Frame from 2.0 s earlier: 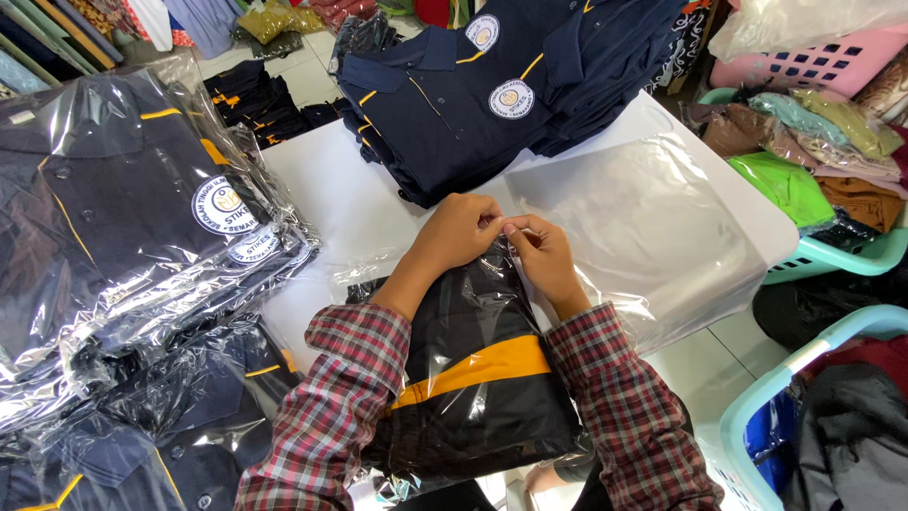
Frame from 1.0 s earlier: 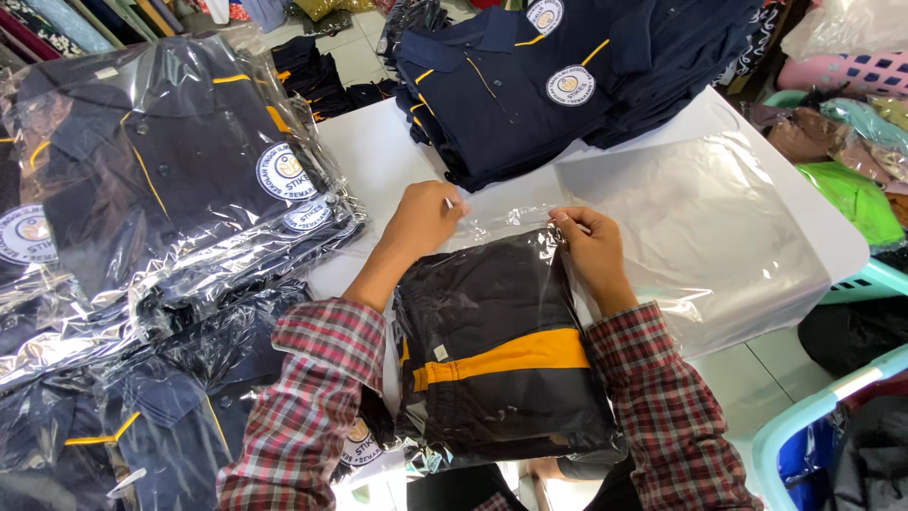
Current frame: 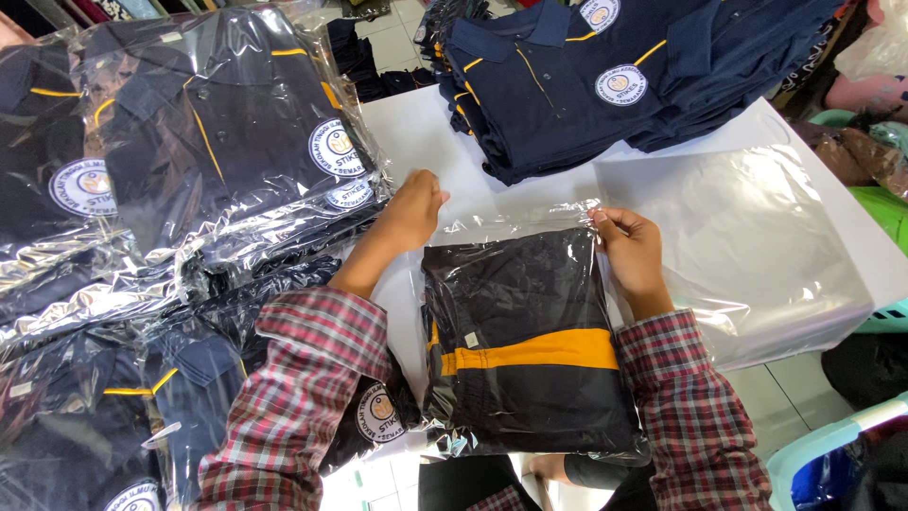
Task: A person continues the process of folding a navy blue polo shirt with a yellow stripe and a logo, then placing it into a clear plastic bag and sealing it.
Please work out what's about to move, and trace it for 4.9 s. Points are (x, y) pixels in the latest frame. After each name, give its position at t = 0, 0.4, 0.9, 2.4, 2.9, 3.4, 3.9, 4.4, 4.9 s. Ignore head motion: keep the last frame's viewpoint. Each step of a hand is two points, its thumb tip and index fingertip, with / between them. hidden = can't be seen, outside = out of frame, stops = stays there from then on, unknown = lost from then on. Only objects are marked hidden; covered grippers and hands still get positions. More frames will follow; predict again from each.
left hand: (449, 196)/(437, 202) (437, 230)/(425, 233) (381, 235)/(383, 241) (420, 261)/(405, 275) (535, 275)/(516, 248) (528, 281)/(503, 252) (418, 244)/(418, 228) (426, 249)/(424, 244) (411, 234)/(423, 236)

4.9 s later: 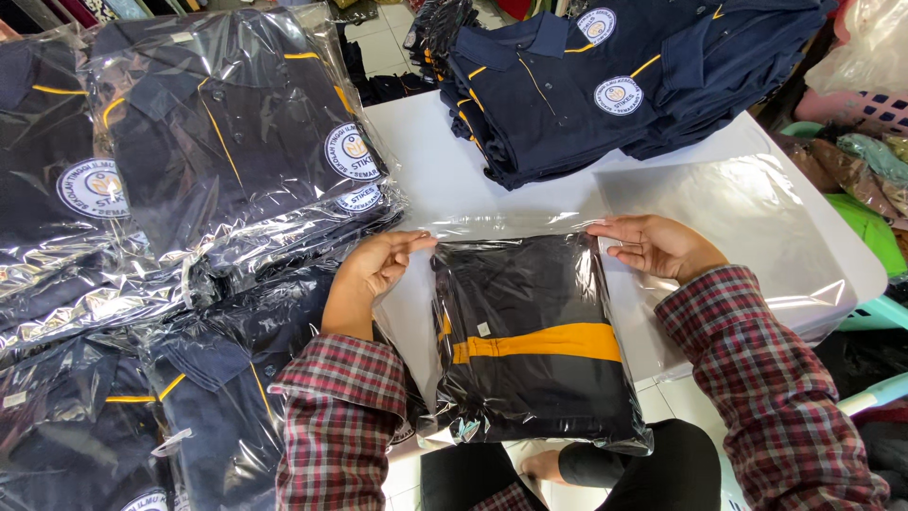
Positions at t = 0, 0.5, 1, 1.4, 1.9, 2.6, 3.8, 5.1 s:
left hand: (416, 238)/(427, 240) (417, 225)/(428, 243) (425, 240)/(427, 236) (423, 238)/(426, 235) (422, 251)/(421, 247) (439, 279)/(420, 247) (525, 283)/(487, 232) (536, 333)/(511, 286)
right hand: (610, 228)/(601, 227) (602, 206)/(594, 230) (596, 222)/(592, 224) (597, 215)/(596, 215) (610, 233)/(606, 223) (608, 249)/(625, 218) (546, 292)/(544, 247) (549, 338)/(539, 301)

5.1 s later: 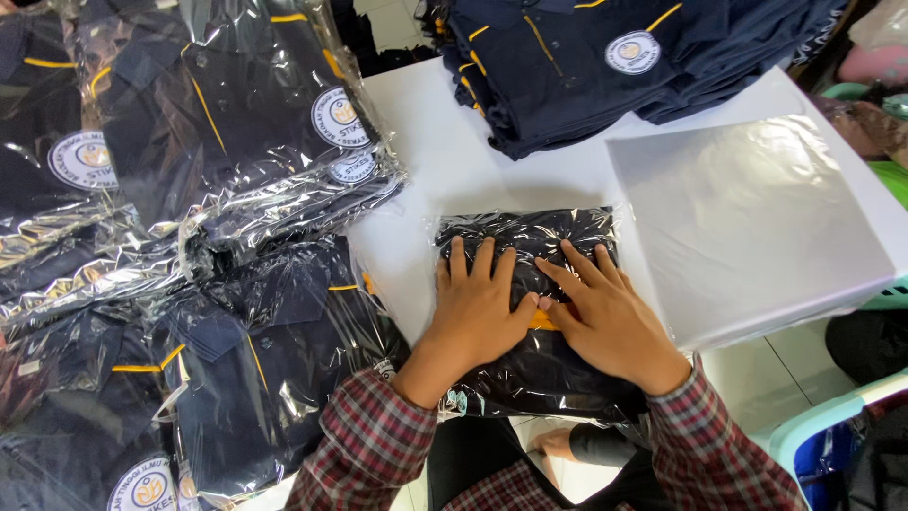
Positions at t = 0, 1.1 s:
left hand: (532, 306)/(509, 260) (478, 307)/(442, 307)
right hand: (546, 312)/(538, 275) (603, 311)/(626, 294)

